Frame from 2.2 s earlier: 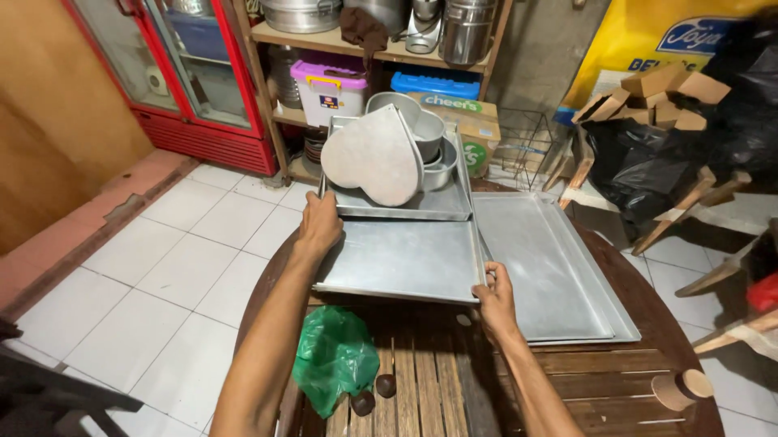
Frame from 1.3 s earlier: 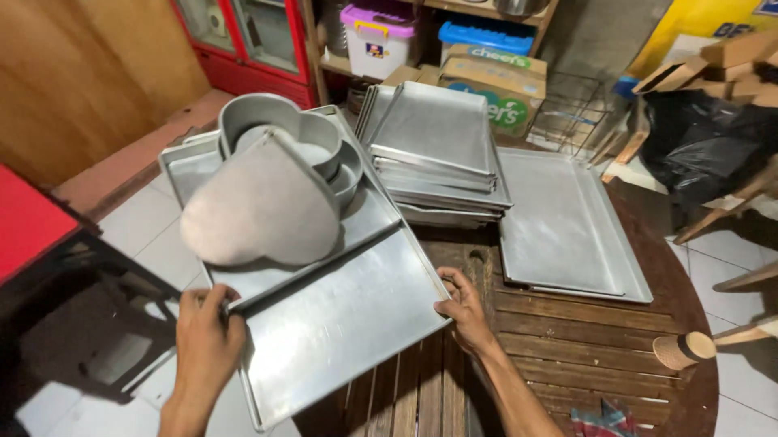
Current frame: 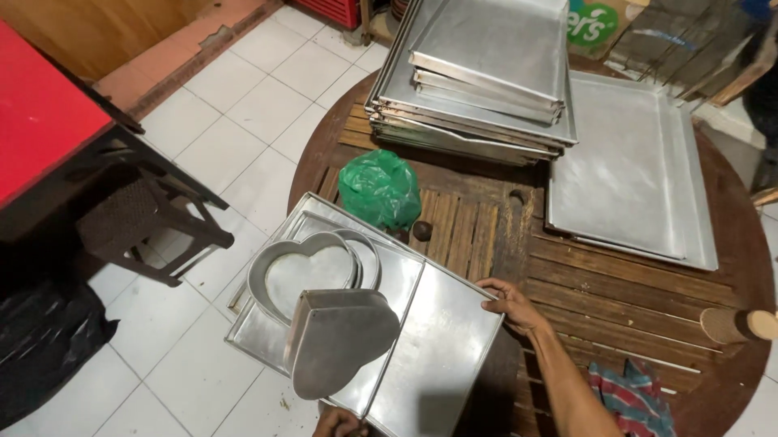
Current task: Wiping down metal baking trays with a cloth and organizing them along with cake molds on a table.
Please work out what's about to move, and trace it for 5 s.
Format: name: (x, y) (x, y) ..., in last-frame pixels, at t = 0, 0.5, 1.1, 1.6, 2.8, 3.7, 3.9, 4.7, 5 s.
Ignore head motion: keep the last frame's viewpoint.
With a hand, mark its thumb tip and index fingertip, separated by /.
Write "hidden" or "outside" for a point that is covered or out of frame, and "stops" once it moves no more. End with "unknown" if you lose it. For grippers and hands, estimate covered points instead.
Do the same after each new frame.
long metal baking tray: (371, 318) (363, 326) (364, 322) (358, 315) (368, 262) (362, 253) (359, 255) (357, 257) (365, 251)
small square metal tray: (328, 310) (323, 321) (324, 321) (324, 311) (326, 254) stops
heart-shaped cake mold: (342, 339) (338, 343) (345, 343) (346, 333) (353, 267) stops
heart-shaped cake mold: (303, 273) (298, 281) (304, 283) (302, 273) (308, 219) (312, 212) (311, 213) (305, 221) (305, 221)
large heart-shaped cake mold: (355, 265) (352, 273) (356, 272) (352, 266) (350, 215) stops
green plastic bag: (379, 189) (379, 189) (379, 189) (393, 186) (529, 244) (660, 241) (654, 257) (687, 258) (678, 264)
pair of dark round fruits: (416, 232) (416, 232) (416, 232) hidden hidden (617, 284) hidden hidden hidden
left hand: (356, 421)/(356, 425) (325, 411)/(326, 409) (338, 409)/(354, 406) (340, 394)/(355, 389) (365, 332)/(368, 336) (370, 322)/(370, 336) (368, 323)/(368, 336) (279, 326)/(279, 321) (246, 277)/(249, 271)
right hand: (480, 306)/(476, 288) (469, 306)/(463, 287) (424, 248)/(426, 221) (411, 220)/(408, 203) (538, 287)/(548, 268) (651, 279)/(667, 266) (637, 306)/(648, 285) (636, 272)/(663, 264) (613, 268)/(650, 264)

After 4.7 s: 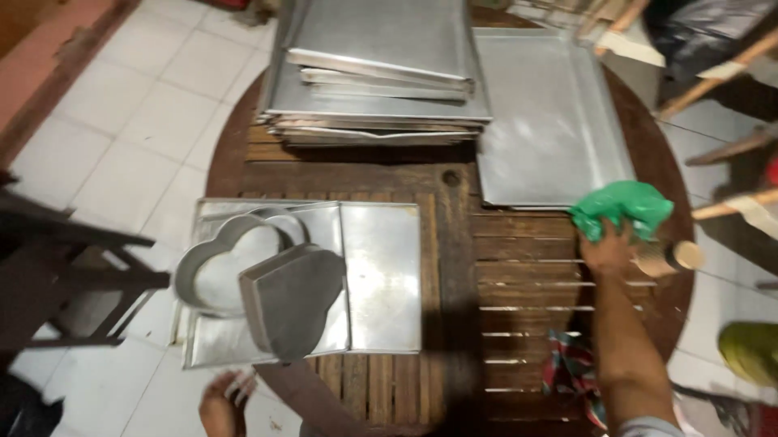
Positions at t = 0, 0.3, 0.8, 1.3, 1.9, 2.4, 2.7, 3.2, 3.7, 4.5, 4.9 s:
long metal baking tray: (304, 279) (306, 280) (290, 278) (290, 278) (315, 229) (327, 215) (319, 216) (326, 215) stops
small square metal tray: (267, 284) (272, 286) (334, 281) (347, 262) (361, 225) (364, 215) (358, 215) (324, 214) (313, 218) stops
heart-shaped cake mold: (292, 299) (292, 299) (343, 299) (379, 278) (392, 240) (394, 228) (390, 229) (361, 228) (352, 227) (395, 260) (437, 218)
heart-shaped cake mold: (226, 263) (226, 263) (281, 261) (311, 248) (327, 208) (326, 195) (315, 193) (284, 191) (259, 201) stops
large heart-shaped cake mold: (280, 233) (280, 233) (318, 234) (338, 230) (337, 210) (334, 200) (319, 198) (286, 194) (241, 216) stops
left hand: (235, 381)/(233, 375) (177, 348)/(180, 337) (234, 336)/(236, 334) (260, 314)/(258, 306) (213, 263)/(211, 258) (220, 244)/(212, 237) (223, 264)/(215, 259) (256, 267)/(254, 258) (239, 269)/(227, 259) (377, 303)/(379, 287) (281, 242)/(243, 222)
right hand: (578, 231)/(601, 217) (557, 237)/(590, 224) (417, 271)/(425, 272) (426, 243)/(430, 245) (435, 212)/(439, 210) (439, 201)/(443, 201) (436, 230)/(443, 220) (406, 242)/(400, 224) (433, 244)/(431, 236) (445, 217)/(430, 219) (472, 239)/(489, 208)

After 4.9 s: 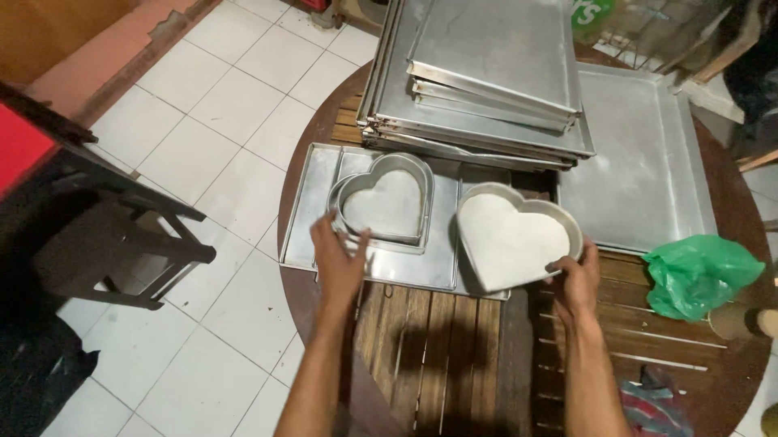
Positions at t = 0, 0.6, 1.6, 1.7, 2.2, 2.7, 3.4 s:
small square metal tray: (391, 220) (391, 220) (391, 220) (391, 220) (389, 218) (359, 216) (362, 218)
heart-shaped cake mold: (515, 238) (462, 220) (382, 214) (382, 214) (378, 210) (343, 209) (344, 201)
heart-shaped cake mold: (383, 202) (345, 176) (383, 193) (384, 190) (380, 191) (340, 185) (337, 184)
large heart-shaped cake mold: (381, 215) (381, 215) (381, 215) (381, 215) (373, 227) (351, 223) (354, 211)
left hand: (371, 237)/(339, 212) (301, 199)/(298, 186) (342, 206)/(330, 196) (335, 206)/(319, 199) (314, 254)/(309, 251) (285, 255)/(280, 247) (305, 278)/(287, 280)
right hand: (552, 265)/(572, 237) (508, 214)/(508, 195) (447, 194)/(442, 194) (452, 207)/(448, 206) (444, 248)/(455, 230) (505, 254)/(515, 243) (527, 273)/(533, 262)

